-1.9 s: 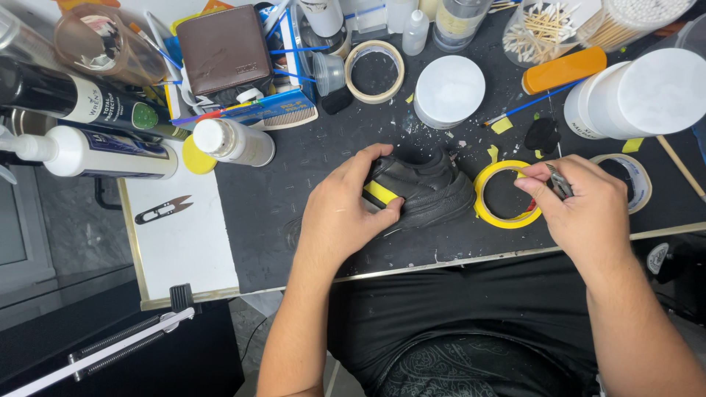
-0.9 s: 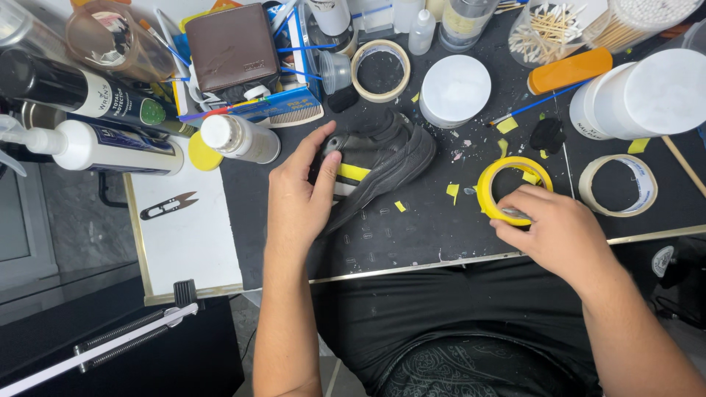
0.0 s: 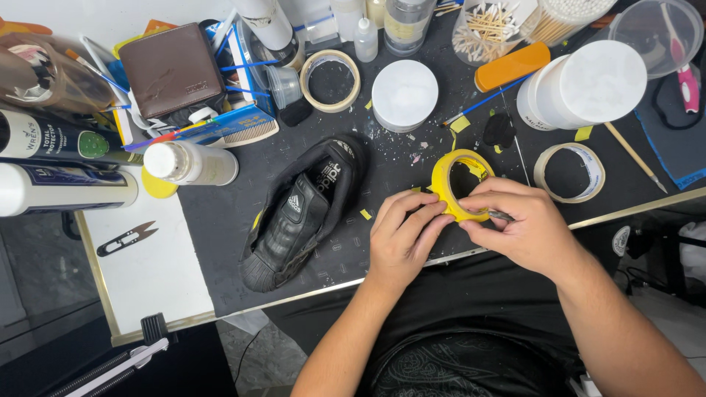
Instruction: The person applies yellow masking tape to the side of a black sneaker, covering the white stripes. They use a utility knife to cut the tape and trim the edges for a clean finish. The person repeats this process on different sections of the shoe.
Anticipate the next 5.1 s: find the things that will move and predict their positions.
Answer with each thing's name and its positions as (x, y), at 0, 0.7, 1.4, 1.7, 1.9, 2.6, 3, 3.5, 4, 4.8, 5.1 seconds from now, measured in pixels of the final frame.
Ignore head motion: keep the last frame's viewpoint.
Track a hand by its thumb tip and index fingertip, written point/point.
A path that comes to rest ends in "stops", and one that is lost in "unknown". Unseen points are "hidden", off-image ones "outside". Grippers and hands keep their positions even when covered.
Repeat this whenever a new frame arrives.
black sneaker: (306, 212) (306, 212) (306, 212) (306, 212) (306, 212) (306, 212) (306, 212) (306, 212) (306, 212) (319, 211) (322, 209)
yellow masking tape roll: (463, 186) (446, 186) stops
utility knife: (499, 215) (475, 209) (439, 223) (434, 225) (434, 223) (435, 225) (434, 223) hidden hidden (451, 247) (451, 247)
yellow tape strip: hidden (405, 211) (405, 213) (407, 214) (407, 213) (411, 208) (405, 206) (402, 243) (389, 247) (351, 235) (330, 228)
left hand: (451, 219)/(439, 203) (393, 218)/(388, 216) (394, 229)/(390, 222) (394, 232)/(392, 225) (396, 233)/(393, 227) (410, 214)/(403, 212) (405, 212)/(397, 210) (408, 246)/(392, 250) (399, 261)/(386, 258) (286, 211)/(283, 200) (299, 218)/(295, 205)
right hand: (465, 228)/(459, 203) (462, 223)/(457, 209) (443, 240)/(443, 217) (439, 242)/(436, 217) (437, 240)/(434, 216) (438, 242)/(434, 223) (438, 236)/(433, 223) (418, 246)/(412, 229) (404, 246)/(401, 238) (355, 234)/(350, 229) (338, 228)/(336, 220)

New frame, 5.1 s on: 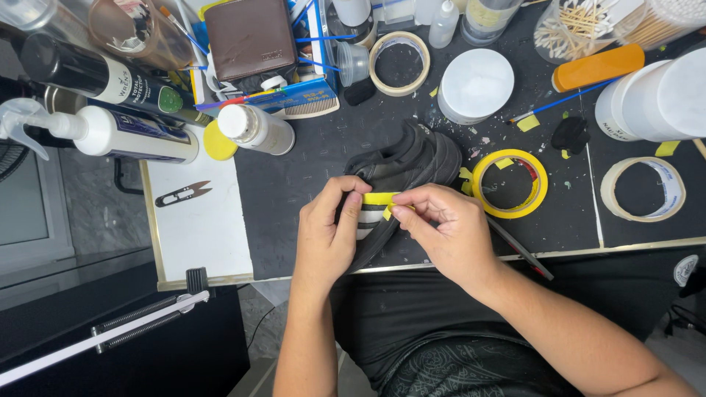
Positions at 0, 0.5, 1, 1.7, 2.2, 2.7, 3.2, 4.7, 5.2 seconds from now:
left hand: (360, 196)/(359, 183) (387, 219)/(361, 186) (389, 212)/(361, 188) (385, 211)/(362, 192) (386, 212)/(364, 193) (388, 213)/(365, 193) (369, 214)/(364, 192) (408, 213)/(378, 203) (406, 209)/(378, 203)
right hand: (398, 212)/(396, 203) (399, 203)/(401, 198) (400, 204)/(403, 198) (401, 205)/(407, 199) (399, 204)/(409, 199) (400, 202)/(409, 197) (396, 199)/(407, 197) (423, 209)/(429, 206) (421, 208)/(427, 205)

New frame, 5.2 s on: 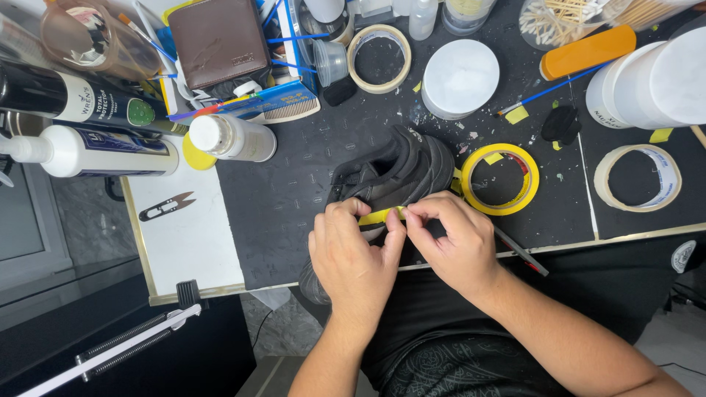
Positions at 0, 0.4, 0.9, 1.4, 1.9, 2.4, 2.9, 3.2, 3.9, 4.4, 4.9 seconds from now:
black sneaker: (378, 202) (379, 201) (378, 198) (377, 191) (374, 187) stops
utility knife: (514, 245) (514, 245) (493, 231) (498, 235) (442, 199) (405, 192) (405, 190) (405, 189) (413, 185) (423, 181) (427, 237)
yellow tape strip: (381, 216) (380, 215) (378, 209) (372, 200) (372, 195) stops
left hand: (394, 213)/(364, 209) (395, 211)/(362, 207) (388, 212)/(358, 201) (375, 204)/(357, 185) (367, 195)/(357, 174) (373, 195)/(358, 173) stops
right hand: (410, 211)/(415, 209) (408, 211)/(414, 205) (465, 224)/(477, 213) (498, 248)/(502, 231) (465, 208)/(455, 194) (431, 199)/(420, 187) (431, 196)/(417, 186) (432, 195)/(418, 184) (442, 196)/(428, 181) (453, 193)/(440, 180) (417, 221)/(403, 202)

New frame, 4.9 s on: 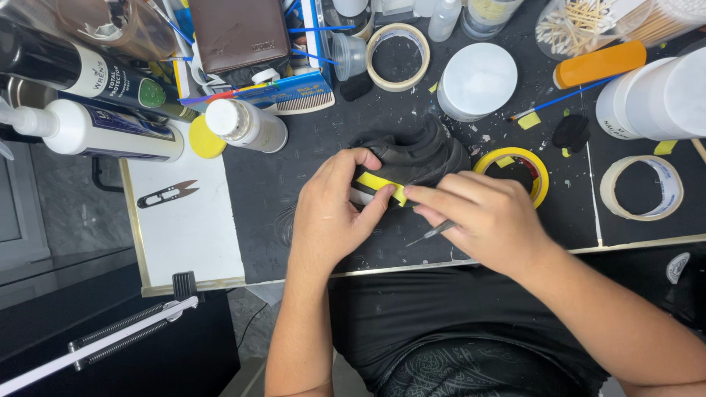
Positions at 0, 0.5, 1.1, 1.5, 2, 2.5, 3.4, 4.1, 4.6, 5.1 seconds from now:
black sneaker: (382, 179) (379, 179) (384, 176) (385, 175) (381, 184) (371, 187) (361, 199) stops
yellow masking tape roll: (510, 181) (510, 181) (510, 181) (510, 181) (510, 181) (510, 181) (510, 181) (528, 189) (539, 188) (601, 181)
utility knife: (437, 230) (421, 225) (524, 207) (562, 169) (567, 159) (572, 197) (589, 211) (541, 222) (562, 228) (601, 229)
yellow tape strip: (381, 184) (377, 184) (370, 172) (373, 175) (376, 181) (372, 198) hidden hidden hidden hidden
small yellow tape offcut: hidden (398, 194) (482, 188) (507, 174) (534, 160) (540, 194) (551, 197) (576, 201) hidden hidden
left hand: (389, 188)/(371, 163) (389, 188)/(366, 163) (392, 178)/(361, 153) (378, 183)/(364, 157) (362, 185)/(364, 161) (362, 196)/(343, 188) (447, 227)/(434, 194) (479, 184)/(480, 172) (525, 211)/(515, 188) (564, 211)/(562, 186)
right hand: (427, 215)/(415, 194) (423, 204)/(410, 201) (492, 200)/(490, 188) (539, 168)/(552, 156) (546, 162)/(552, 150) (549, 198)/(550, 194) (560, 201)/(563, 198) (509, 228)/(520, 207) (528, 219)/(531, 200) (608, 202)/(597, 175)

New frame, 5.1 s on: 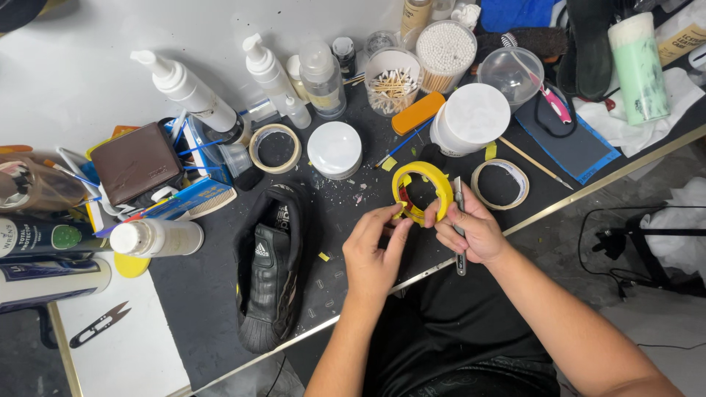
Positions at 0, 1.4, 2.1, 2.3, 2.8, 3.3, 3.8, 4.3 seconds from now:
yellow masking tape roll: (421, 193) (415, 188) (402, 205) (409, 209) (417, 192) (417, 192) (417, 192) (398, 206)
utility knife: (460, 226) (450, 226) (430, 227) (435, 236) (436, 238) (455, 234) (530, 173) (428, 221)
crumpled yellow tape scrap: hidden (402, 235) (337, 263) (377, 259) (396, 238) (448, 185) (505, 127) (505, 127)
left hand: (408, 220)/(398, 205) (410, 238)/(396, 225) (332, 268)/(325, 261) (374, 262)/(359, 260) (388, 251)/(387, 243) (416, 239)/(409, 230) (302, 280)/(285, 267) (379, 252)/(367, 239)
right hand: (452, 206)/(439, 191) (446, 206)/(434, 205) (404, 239)/(411, 222) (403, 242)/(407, 228) (402, 243)/(405, 241) (424, 230)/(431, 232) (498, 170)/(509, 162) (405, 238)/(404, 219)

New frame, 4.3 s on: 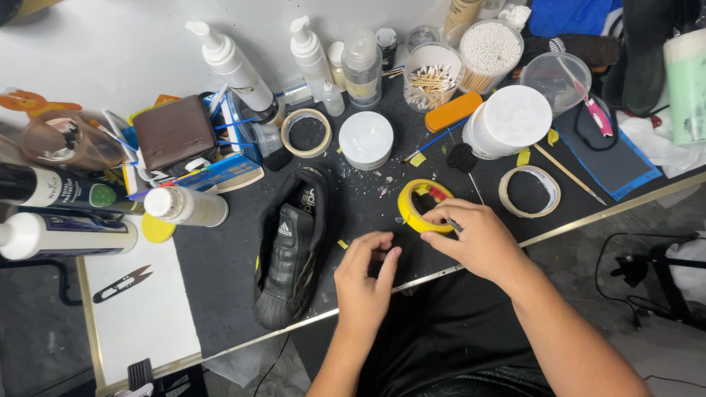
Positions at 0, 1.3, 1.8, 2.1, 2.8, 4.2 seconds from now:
yellow masking tape roll: (427, 206) (416, 212) (406, 206) (417, 206) stops
utility knife: (453, 225) (446, 220) (436, 232) (442, 227) (419, 246) (415, 242)
left hand: (400, 252)/(389, 237) (363, 256)/(358, 255) (364, 261)/(358, 258) (372, 262)/(365, 260) (373, 264)/(368, 263) (362, 269)/(359, 268)
right hand: (428, 240)/(428, 220) (447, 227)/(438, 218) (428, 234)/(426, 223) (445, 240)/(433, 217) (426, 258)/(420, 238) (432, 260)/(419, 239)

